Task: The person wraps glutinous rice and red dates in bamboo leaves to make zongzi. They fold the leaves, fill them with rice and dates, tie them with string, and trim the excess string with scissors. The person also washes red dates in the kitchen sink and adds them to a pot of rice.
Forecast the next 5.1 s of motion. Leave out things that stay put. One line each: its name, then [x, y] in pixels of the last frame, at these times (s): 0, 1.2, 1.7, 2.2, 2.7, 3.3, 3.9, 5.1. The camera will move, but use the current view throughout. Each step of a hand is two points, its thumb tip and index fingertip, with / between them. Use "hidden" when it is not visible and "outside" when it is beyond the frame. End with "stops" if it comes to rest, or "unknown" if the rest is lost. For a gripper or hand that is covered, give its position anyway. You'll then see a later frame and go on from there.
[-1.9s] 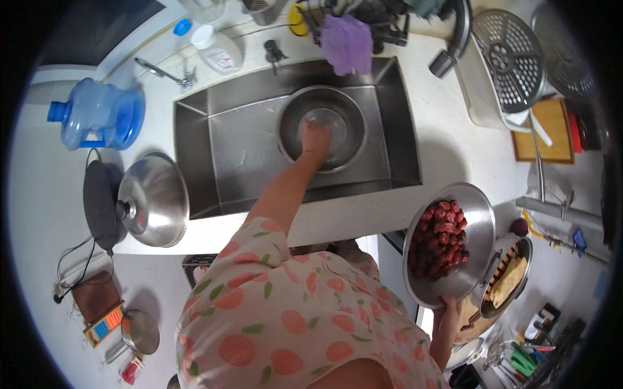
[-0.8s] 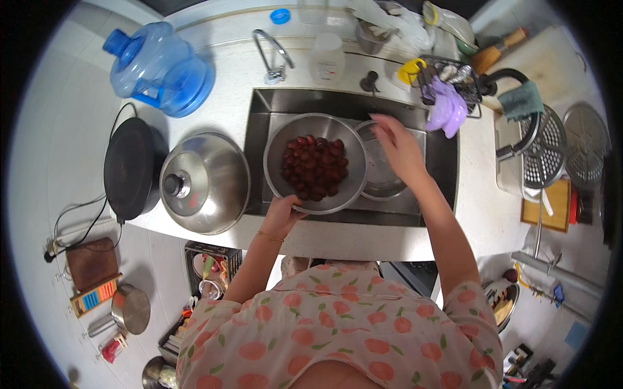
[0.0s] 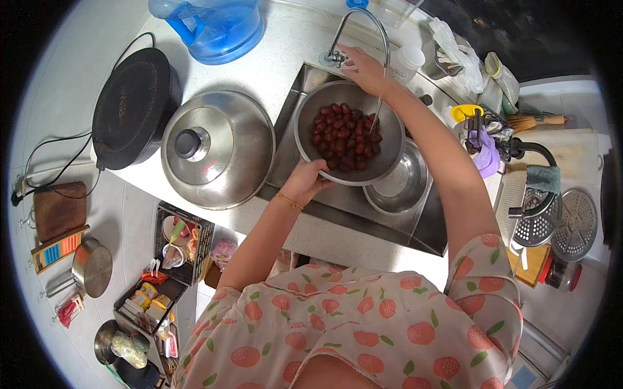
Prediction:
steel mixing bowl: [349, 132] [363, 137] [350, 142] [369, 164] [350, 147] [351, 135] [360, 149] [351, 136]
bunch of red dates: [346, 137] [349, 132] [338, 143] [360, 153] [328, 141] [344, 136] [342, 152] [340, 134]
left hand: [326, 163]/[330, 160] [331, 167]/[325, 141] [327, 169]/[330, 170] [352, 199]/[352, 190] [326, 177]/[318, 161] [326, 165]/[327, 163] [338, 173]/[317, 156] [307, 148]/[312, 100]
right hand: [342, 68]/[337, 54] [346, 151]/[343, 123] [364, 140]/[353, 128] [296, 117]/[299, 113] [328, 144]/[334, 117] [401, 147]/[398, 131] [335, 63]/[350, 52] [335, 134]/[364, 117]

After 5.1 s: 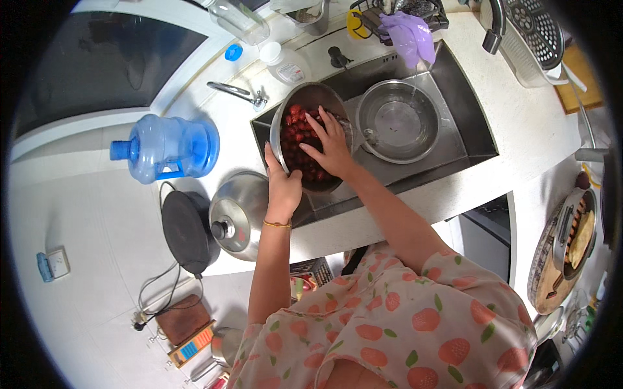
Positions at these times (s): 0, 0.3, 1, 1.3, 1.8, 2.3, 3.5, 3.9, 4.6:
steel mixing bowl: [313, 136] [307, 137] [308, 139] [327, 142] [327, 125] [320, 129] [322, 133] [319, 131] [342, 130]
bunch of red dates: [304, 144] [297, 142] [304, 146] [336, 145] [333, 123] [329, 121] [325, 146] [319, 136] [338, 137]
left hand: [291, 173]/[265, 144] [283, 170]/[257, 138] [287, 173]/[276, 154] [319, 179]/[325, 174] [315, 156]/[325, 146] [317, 163]/[325, 160] [315, 169]/[316, 156] [323, 163]/[327, 157] [334, 166]/[340, 162]
right hand: [302, 147]/[307, 117] [294, 146]/[302, 114] [300, 146]/[300, 116] [272, 113]/[270, 98] [263, 105]/[256, 94] [307, 149]/[288, 130] [341, 150]/[319, 145] [364, 106]/[352, 95] [390, 119]/[387, 99]

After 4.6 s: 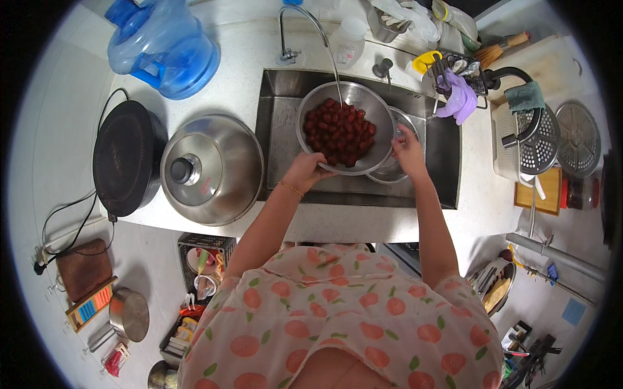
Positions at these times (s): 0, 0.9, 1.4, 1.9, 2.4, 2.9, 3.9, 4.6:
steel mixing bowl: [346, 127] [344, 119] [345, 117] [344, 117] [350, 132] [418, 245] outside outside
bunch of red dates: [339, 131] [344, 118] [344, 118] [344, 117] [348, 134] [417, 241] outside outside
left hand: [325, 155]/[329, 154] [323, 145]/[323, 136] [318, 145]/[322, 136] [316, 146]/[321, 139] [312, 158]/[322, 151] [364, 249]/[377, 241] outside outside
right hand: [391, 141]/[396, 124] [288, 61]/[298, 50] [289, 58]/[296, 52] [287, 56]/[294, 56] [272, 121]/[293, 89] [414, 286]/[416, 271] outside outside

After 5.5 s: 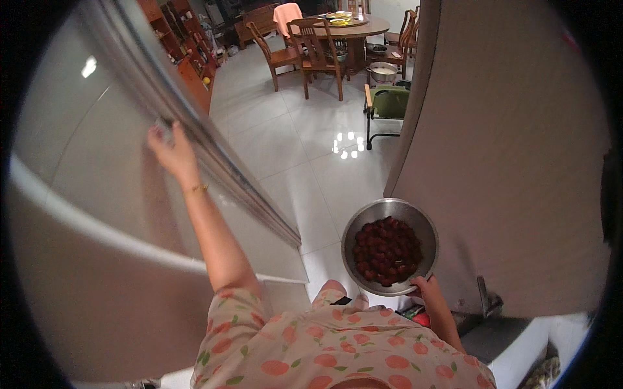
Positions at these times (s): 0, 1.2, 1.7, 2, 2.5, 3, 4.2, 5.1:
steel mixing bowl: [390, 247] [347, 53] [352, 45] [354, 42] [366, 42] [375, 42] [380, 59] [370, 56]
bunch of red dates: [387, 252] [347, 54] [351, 45] [352, 43] [362, 39] [373, 41] [379, 58] [373, 59]
left hand: [176, 122]/[153, 126] [275, 150]/[270, 156] [330, 42]/[334, 48] [340, 44]/[343, 46] [354, 41]/[356, 43] [363, 41]/[365, 43] [374, 57]/[372, 59] [368, 60]/[367, 62]
right hand: [414, 279]/[416, 278] [359, 58]/[359, 62] [358, 47]/[360, 50] [359, 42]/[363, 46] [360, 38]/[366, 36] [370, 43]/[371, 39] [380, 60]/[375, 57] [379, 51]/[378, 51]

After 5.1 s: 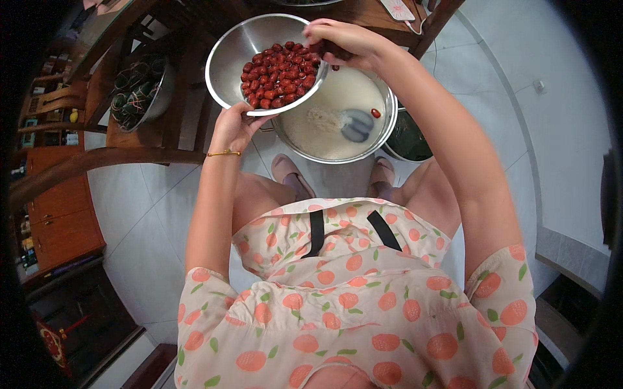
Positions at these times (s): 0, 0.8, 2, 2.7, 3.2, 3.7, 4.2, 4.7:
steel mixing bowl: [268, 64] [288, 66] [265, 63] [302, 66] [307, 66] [280, 65] [290, 65] [308, 69]
bunch of red dates: [281, 75] [288, 76] [274, 72] [300, 76] [312, 78] [286, 72] [300, 74] [310, 78]
left hand: [251, 107]/[255, 97] [270, 106]/[266, 88] [259, 102]/[249, 85] [287, 103]/[276, 82] [291, 107]/[277, 84] [273, 103]/[260, 88] [279, 103]/[264, 86] [291, 107]/[282, 85]
right hand: [308, 41]/[305, 38] [276, 97]/[285, 61] [348, 76]/[348, 78] [281, 103]/[292, 66] [288, 76]/[289, 72] [350, 78]/[349, 72] [313, 65]/[316, 50] [285, 98]/[281, 79]

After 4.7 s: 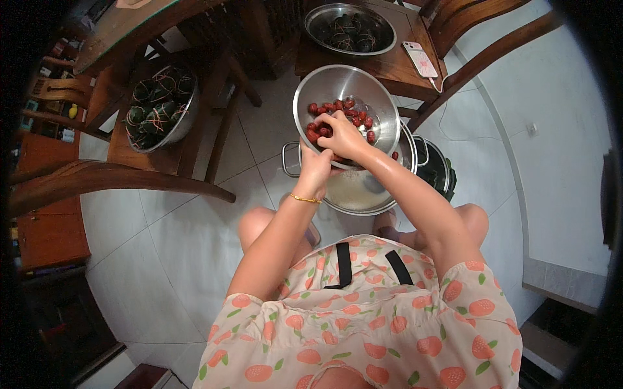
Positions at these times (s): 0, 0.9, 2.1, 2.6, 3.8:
steel mixing bowl: [347, 116] [292, 118] hidden outside outside
bunch of red dates: [338, 122] [367, 139] [355, 141] stops
left hand: [333, 153]/[323, 128] [276, 163]/[277, 146] unknown
right hand: [320, 140]/[316, 121] [379, 133]/[375, 118] [383, 153]/[367, 128] [410, 101]/[412, 92] [436, 134]/[439, 124]

